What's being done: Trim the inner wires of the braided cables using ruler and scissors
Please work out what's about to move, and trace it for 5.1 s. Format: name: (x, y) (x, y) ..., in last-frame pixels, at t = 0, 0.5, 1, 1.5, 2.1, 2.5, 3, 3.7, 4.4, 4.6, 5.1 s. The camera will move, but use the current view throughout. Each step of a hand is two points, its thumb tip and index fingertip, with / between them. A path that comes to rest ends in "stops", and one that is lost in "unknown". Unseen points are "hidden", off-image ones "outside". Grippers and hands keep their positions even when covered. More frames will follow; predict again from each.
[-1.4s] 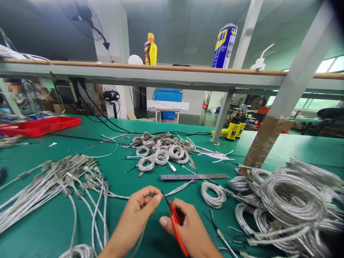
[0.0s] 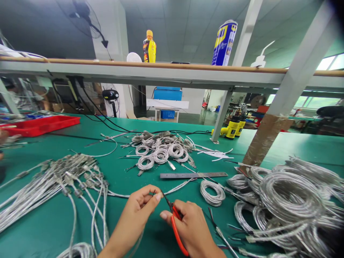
steel ruler: (193, 175) (193, 175) (193, 175) (194, 175) (196, 189) (196, 187) (200, 187) stops
silver braided cable: (140, 239) (143, 236) (145, 234) (146, 234) (146, 247) (143, 240) (134, 231) (143, 242) (144, 244) stops
left hand: (163, 193)/(163, 200) (165, 194)/(164, 202) (167, 196)/(164, 206) (170, 202)/(165, 212) (172, 209)/(167, 219) (167, 202)/(166, 211) (159, 192)/(156, 203) (166, 201)/(163, 211) (169, 208)/(164, 217) (169, 206)/(164, 216) (171, 209)/(165, 218)
right hand: (161, 212)/(180, 223) (169, 214)/(178, 218) (177, 200)/(172, 205) (173, 167)/(175, 175) (177, 182)/(185, 197) (177, 179)/(187, 194) (166, 186)/(174, 198) (172, 179)/(182, 194) (173, 181)/(181, 196) stops

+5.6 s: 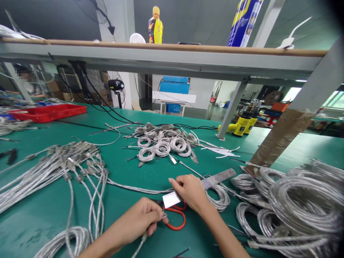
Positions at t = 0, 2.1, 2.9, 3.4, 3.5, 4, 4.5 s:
steel ruler: (201, 186) (197, 196) (201, 202) stops
silver braided cable: (142, 242) (163, 194) (157, 199) (170, 204) (172, 203) (155, 230) (153, 228)
right hand: (172, 178)/(182, 192) (170, 192)/(175, 204) (178, 190)/(174, 193) (164, 208)/(162, 217) (164, 208)/(161, 218) (173, 199)/(172, 208) (161, 213)/(163, 207)

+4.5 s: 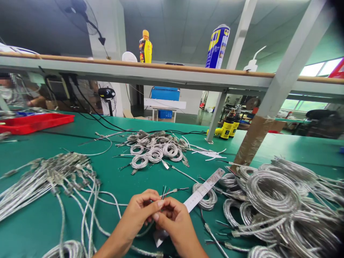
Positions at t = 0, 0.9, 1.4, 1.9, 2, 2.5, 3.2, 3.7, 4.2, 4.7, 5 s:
silver braided cable: (148, 229) (143, 236) (142, 239) (142, 239) (143, 239) (147, 231) (153, 228) (152, 231) (153, 228) (148, 230) (146, 234)
left hand: (164, 200)/(163, 205) (161, 199)/(162, 204) (161, 198)/(161, 202) (160, 198)/(161, 202) (160, 198)/(161, 202) (163, 198)/(166, 200) (167, 203)/(166, 214) (168, 209)/(167, 215) (168, 204)/(171, 215) (163, 201)/(165, 205) (163, 201)/(166, 205)
right hand: (155, 213)/(156, 209) (147, 229)/(154, 225) (143, 240)/(148, 226) (143, 239)/(149, 228) (143, 238)/(151, 228) (153, 215)/(150, 219) (164, 201)/(163, 207) (164, 202)/(165, 203) (169, 197)/(168, 204) (149, 220)/(154, 217) (149, 225)/(160, 223)

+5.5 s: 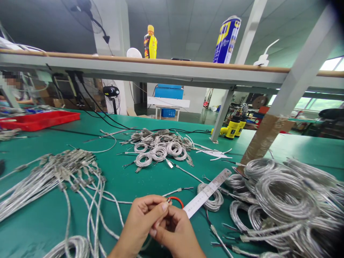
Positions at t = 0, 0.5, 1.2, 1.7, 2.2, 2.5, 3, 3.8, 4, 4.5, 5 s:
silver braided cable: (149, 239) (149, 241) (149, 242) (153, 234) (153, 233) (153, 234) (121, 217) (115, 205) (115, 205) hidden hidden
silver braided cable: (126, 202) (126, 202) (126, 202) (126, 202) (126, 202) (126, 202) (126, 202) (126, 202) (164, 193) (165, 214) (166, 212)
left hand: (169, 203)/(171, 209) (171, 205)/(173, 211) (172, 207)/(174, 212) (170, 199)/(174, 199) (171, 201)/(170, 206) (171, 199)/(169, 213) outside (155, 199)/(161, 189) (158, 202)/(164, 192) (153, 218)/(157, 225) (171, 212)/(167, 209)
right hand: (148, 234)/(157, 229) (147, 238)/(154, 225) (147, 236)/(150, 216) (155, 219)/(167, 221) (171, 201)/(169, 200) (172, 200)/(170, 204) (177, 196)/(176, 201) (175, 197)/(167, 191) (173, 207)/(162, 198) (174, 196)/(170, 207) (171, 195)/(168, 207)

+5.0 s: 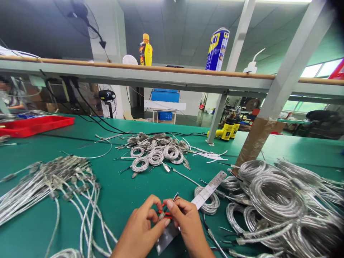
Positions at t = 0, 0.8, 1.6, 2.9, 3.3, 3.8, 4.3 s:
silver braided cable: (160, 218) (160, 222) (148, 235) (143, 246) stops
left hand: (167, 218)/(163, 215) (170, 213)/(172, 218) (163, 204)/(166, 208) (156, 199)/(161, 201) (157, 200)/(162, 202) (157, 199)/(161, 204) (159, 201)/(162, 208)
right hand: (167, 201)/(164, 213) (171, 199)/(172, 207) (155, 219)/(157, 219) (147, 239)/(150, 233) (147, 238)/(148, 236) (147, 241)/(149, 234) (147, 241)/(150, 236)

